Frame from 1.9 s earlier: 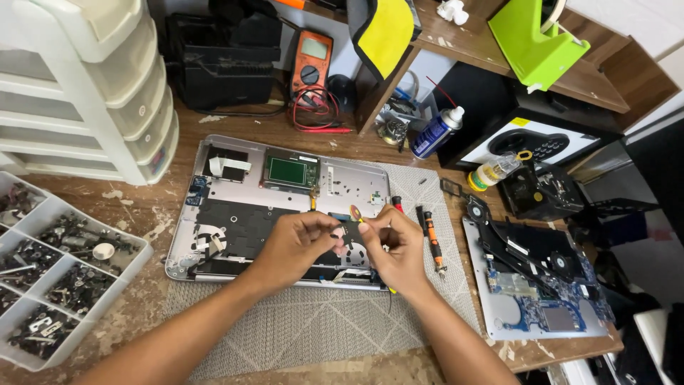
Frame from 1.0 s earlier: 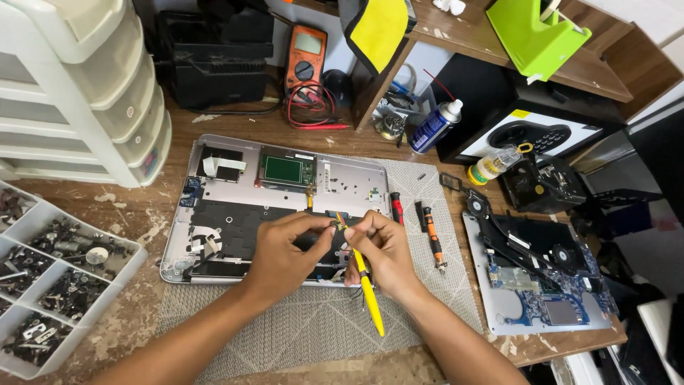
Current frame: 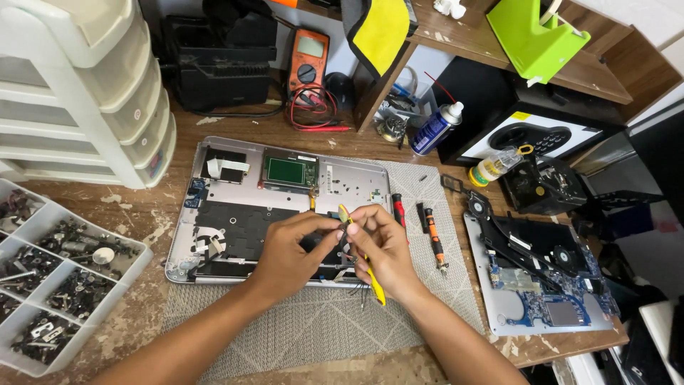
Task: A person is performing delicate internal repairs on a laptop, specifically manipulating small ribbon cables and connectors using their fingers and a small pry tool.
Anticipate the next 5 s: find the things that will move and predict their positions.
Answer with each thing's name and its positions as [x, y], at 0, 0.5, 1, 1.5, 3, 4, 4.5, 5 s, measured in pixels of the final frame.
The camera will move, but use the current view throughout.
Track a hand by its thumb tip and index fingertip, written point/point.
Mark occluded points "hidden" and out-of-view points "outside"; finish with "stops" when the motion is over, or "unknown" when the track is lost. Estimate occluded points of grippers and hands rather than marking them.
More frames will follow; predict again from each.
yellow-handled brush: [363, 255] [368, 248] [375, 242] [371, 236] stops
short black cable with small connectors: [344, 237] [345, 226] [342, 223] [339, 225] [335, 230] stops
right hand: [355, 227]/[351, 220] [351, 225]/[359, 215] [369, 216]/[369, 211] [360, 232]/[356, 228] [352, 232]/[348, 231] stops

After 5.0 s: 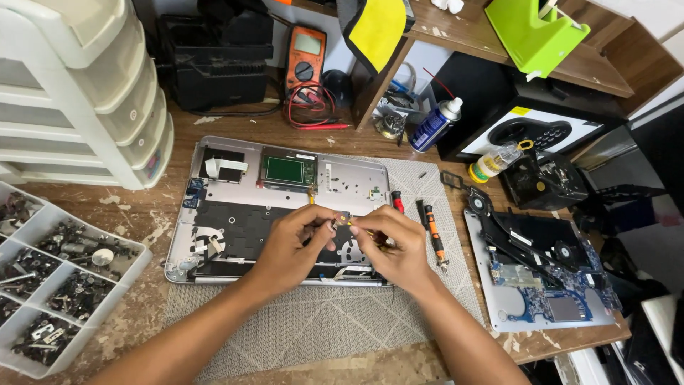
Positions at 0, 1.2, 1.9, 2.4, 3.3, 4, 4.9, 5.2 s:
yellow-handled brush: [371, 235] [368, 242] [365, 244] [367, 241] [368, 238] [361, 247] [365, 241] [367, 238]
right hand: [353, 225]/[347, 227] [345, 230]/[344, 236] [345, 234]/[343, 241] [345, 229]/[343, 236] [347, 227]/[346, 233] [340, 237]/[340, 244] [347, 231]/[343, 233] [350, 230]/[343, 229]

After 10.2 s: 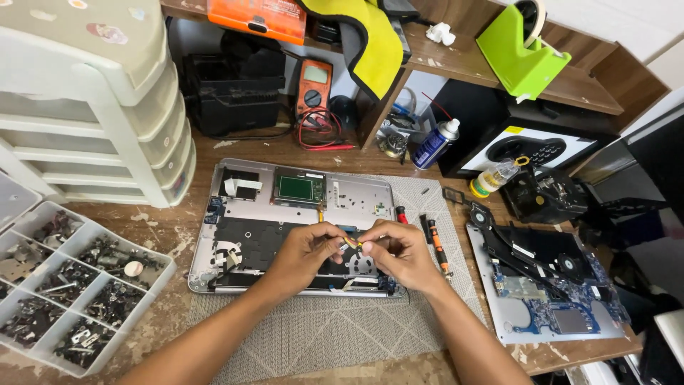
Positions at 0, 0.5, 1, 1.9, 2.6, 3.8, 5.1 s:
right hand: [366, 244]/[359, 243] [363, 242]/[360, 237] [354, 246]/[347, 243] [352, 243]/[347, 244] [355, 242]/[350, 243] [365, 239]/[358, 237] [370, 236]/[365, 234]

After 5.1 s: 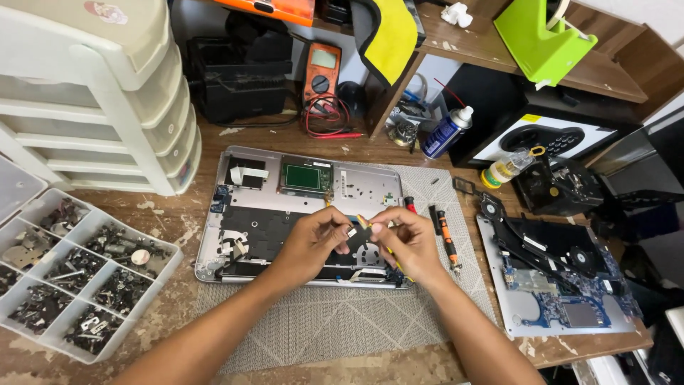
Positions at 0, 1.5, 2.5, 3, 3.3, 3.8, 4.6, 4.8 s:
yellow-handled brush: [386, 249] [386, 235] [377, 262] [382, 256] [381, 253] [379, 253] [380, 250] [389, 249]
left hand: [347, 227]/[349, 234] [347, 228]/[349, 231] [348, 236]/[349, 232] [353, 236]/[337, 217] [355, 242]/[337, 221] [355, 236]/[331, 216] stops
right hand: [378, 227]/[373, 225] [376, 222]/[373, 219] [364, 237]/[365, 239] [369, 232]/[366, 229] [367, 232]/[366, 229] [366, 234]/[366, 235] [366, 232]/[366, 235] [379, 226]/[378, 230]

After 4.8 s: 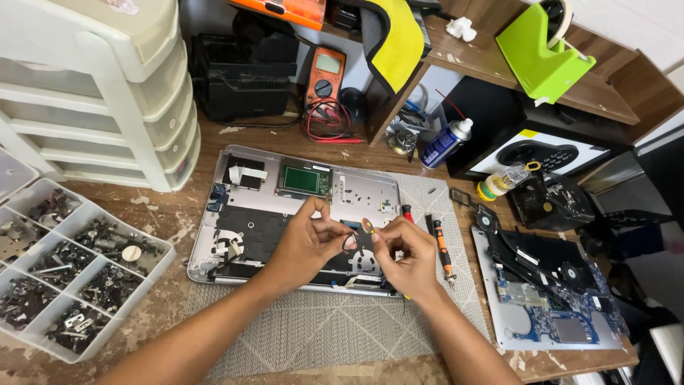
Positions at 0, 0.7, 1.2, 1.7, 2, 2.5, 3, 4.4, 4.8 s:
yellow-handled brush: [386, 257] [377, 255] [377, 256] [387, 247] [389, 270] [384, 280] [388, 256] [381, 244] [380, 247]
short black cable with small connectors: [349, 242] [350, 239] [349, 246] [351, 245] [350, 240] [352, 241] [352, 241] [340, 222] [343, 222]
left hand: [352, 241]/[327, 221] [352, 243]/[325, 222] [348, 249]/[326, 228] [353, 245]/[335, 227] [351, 240]/[345, 227] [343, 244]/[355, 243] [347, 243]/[356, 238] [344, 233]/[347, 225] [347, 239]/[351, 235]
right hand: [376, 234]/[376, 237] [359, 243]/[362, 248] [366, 249]/[362, 248] [374, 236]/[373, 234] [372, 244]/[372, 245] [365, 246]/[365, 247] [374, 231]/[372, 230] [367, 237]/[367, 235] [365, 238]/[362, 238]

